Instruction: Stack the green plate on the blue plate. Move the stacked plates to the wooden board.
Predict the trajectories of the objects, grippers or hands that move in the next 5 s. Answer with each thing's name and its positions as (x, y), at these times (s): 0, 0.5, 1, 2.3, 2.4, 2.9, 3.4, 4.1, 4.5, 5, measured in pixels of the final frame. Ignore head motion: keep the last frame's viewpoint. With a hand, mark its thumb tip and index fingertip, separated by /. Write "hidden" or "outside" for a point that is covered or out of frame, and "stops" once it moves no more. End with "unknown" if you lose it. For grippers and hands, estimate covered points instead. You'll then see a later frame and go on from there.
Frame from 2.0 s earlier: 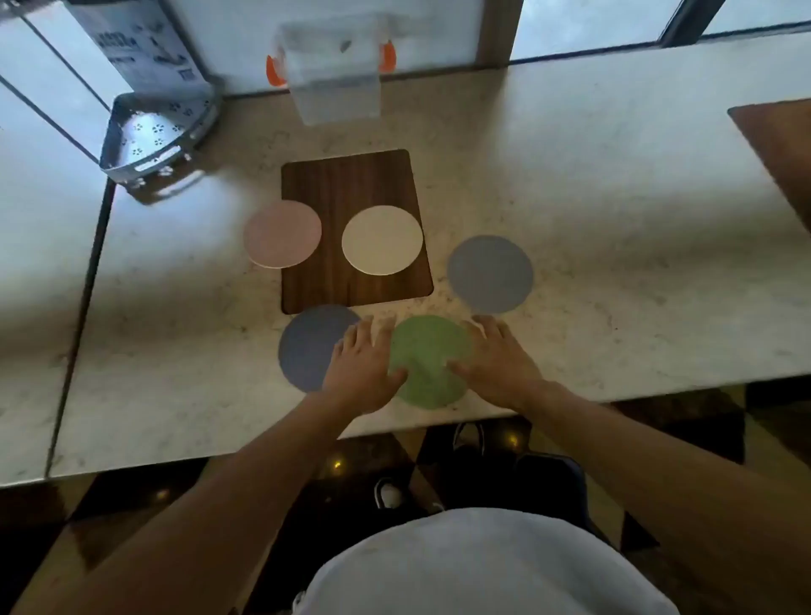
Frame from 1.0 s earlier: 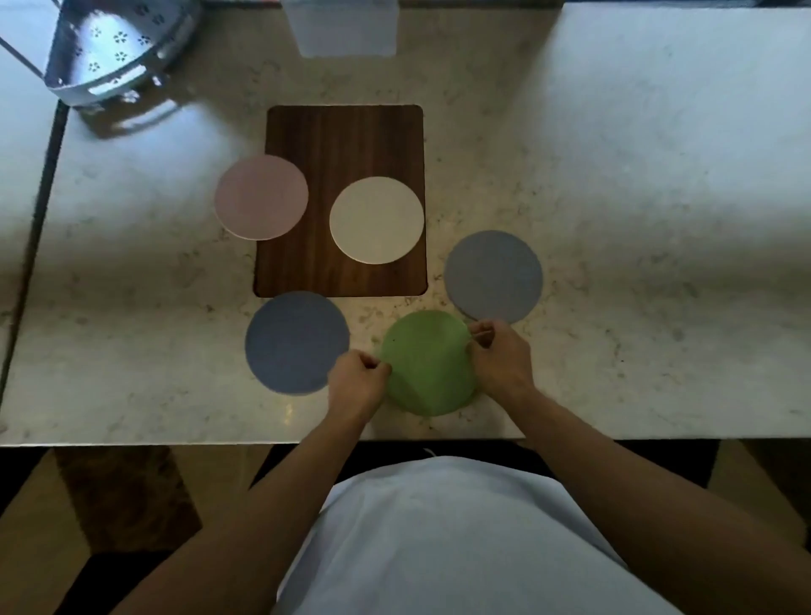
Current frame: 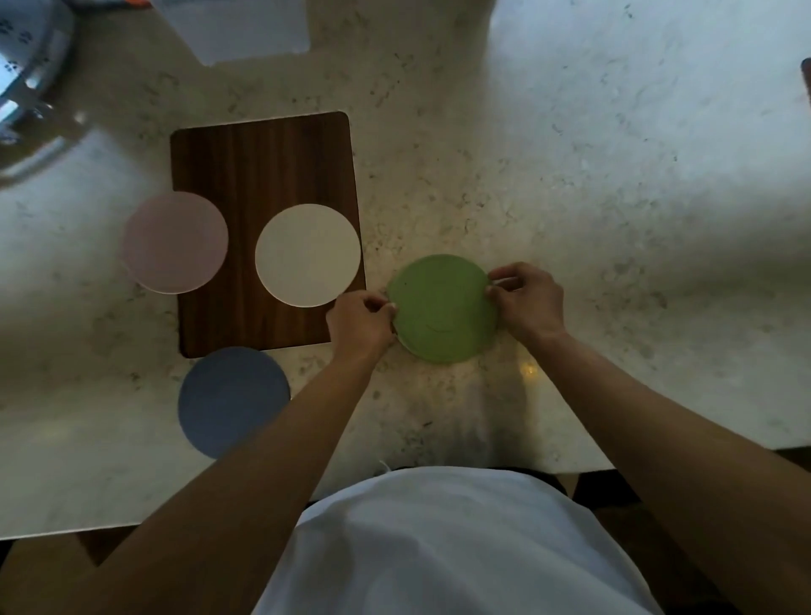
green plate: (442, 308) (440, 307) (443, 309) (225, 411) (223, 410) (228, 409) (225, 403) (165, 250) (168, 243) (171, 243)
left hand: (394, 305)/(394, 305) (388, 301)/(390, 299) (395, 301)/(395, 303) (178, 424)/(169, 426) (174, 423)/(169, 424) (178, 428)/(187, 439) (166, 429)/(178, 430) (108, 264)/(110, 251) (115, 254)/(118, 242) (122, 258)/(128, 261)
right hand: (489, 286)/(489, 276) (489, 287)/(491, 275) (487, 286)/(492, 279) (256, 374)/(259, 365) (255, 373)/(260, 363) (255, 367)/(269, 352) (255, 362)/(265, 353) (201, 221)/(216, 217) (207, 214)/(217, 224) (209, 217)/(224, 223)

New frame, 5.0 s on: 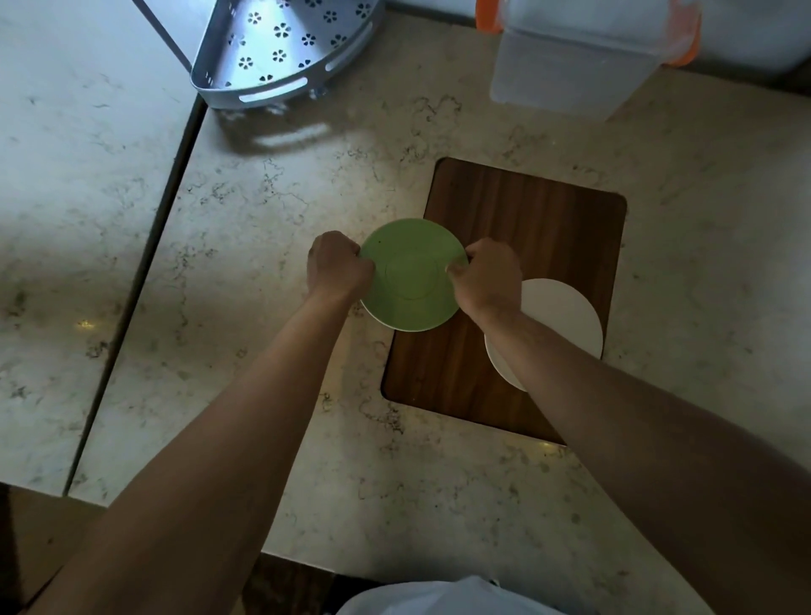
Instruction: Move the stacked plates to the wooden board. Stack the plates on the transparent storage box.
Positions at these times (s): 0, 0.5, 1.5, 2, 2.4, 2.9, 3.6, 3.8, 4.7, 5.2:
green plate: (413, 275) (411, 273) (545, 334) (545, 339) (541, 343) (558, 365) (608, 191) (627, 94) outside outside
left hand: (359, 273)/(362, 277) (373, 268)/(373, 250) (505, 325)/(506, 313) (503, 330)/(495, 337) (514, 331)/(484, 324) (519, 351)/(503, 350) (563, 155)/(551, 147) (569, 65)/(562, 47) outside outside
right hand: (457, 261)/(464, 268) (457, 258)/(458, 263) (597, 320)/(596, 315) (596, 325)/(605, 311) (590, 333)/(601, 327) (610, 349)/(620, 368) (682, 176)/(684, 194) (705, 78)/(705, 90) outside outside

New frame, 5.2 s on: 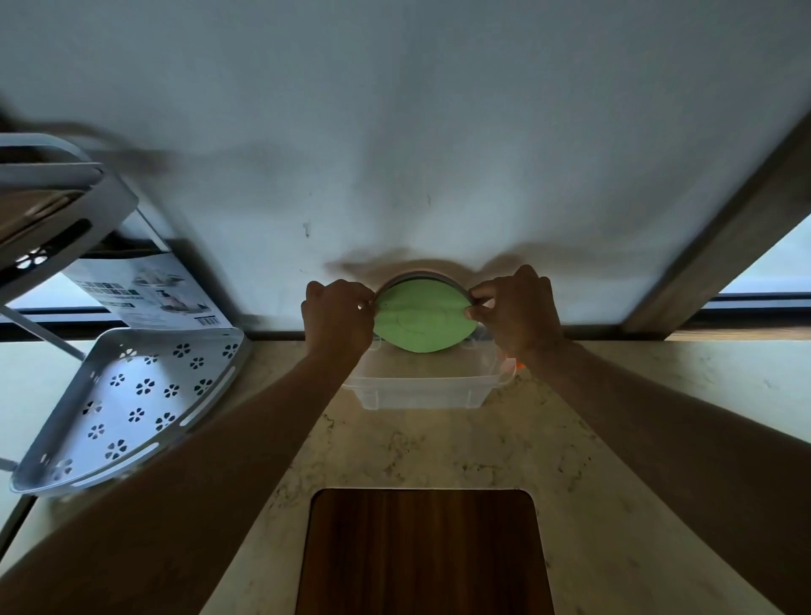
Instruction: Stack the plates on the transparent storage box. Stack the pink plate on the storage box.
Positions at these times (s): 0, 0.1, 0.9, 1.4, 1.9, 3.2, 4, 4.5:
pink embossed plate with hanging tab: (19, 213) (19, 213) (19, 213) (19, 213) (19, 213) (148, 238) (419, 289) (423, 300)
left hand: (362, 303)/(373, 298) (363, 301)/(373, 296) (340, 303)/(325, 288) outside outside outside (321, 278)/(325, 263) (363, 280)/(369, 272)
right hand: (465, 306)/(466, 295) (466, 304)/(467, 295) (411, 342)/(429, 289) (108, 373)/(177, 317) outside outside (490, 244)/(483, 259) (472, 271)/(472, 276)

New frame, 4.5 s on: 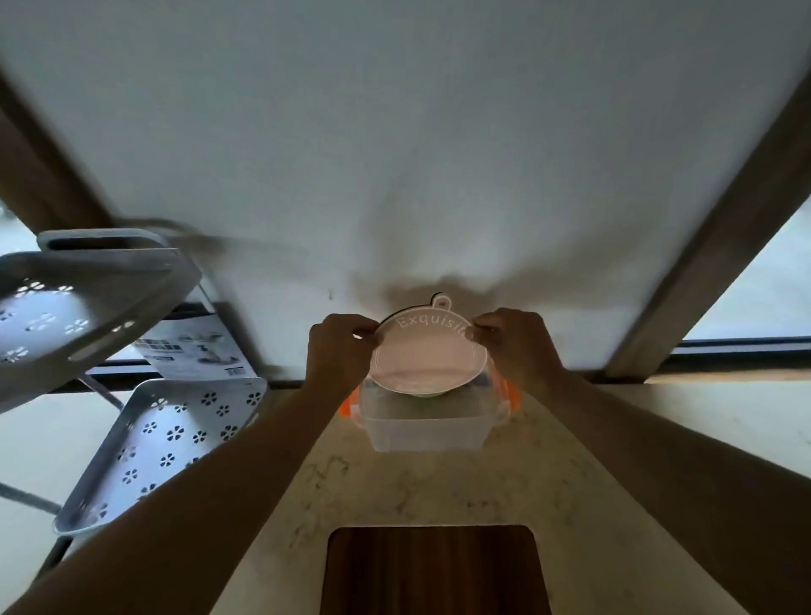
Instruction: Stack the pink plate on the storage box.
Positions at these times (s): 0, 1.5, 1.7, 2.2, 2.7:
pink embossed plate with hanging tab: (427, 350) (429, 363) (426, 366) (428, 373) (424, 363)
left hand: (378, 334)/(382, 327) (396, 345)/(392, 333) (393, 348)/(391, 339) (393, 348)/(392, 343) (390, 342)/(390, 337)
right hand: (468, 326)/(469, 330) (456, 347)/(462, 332) (454, 347)/(459, 334) (457, 348)/(461, 343) (455, 342)/(457, 332)

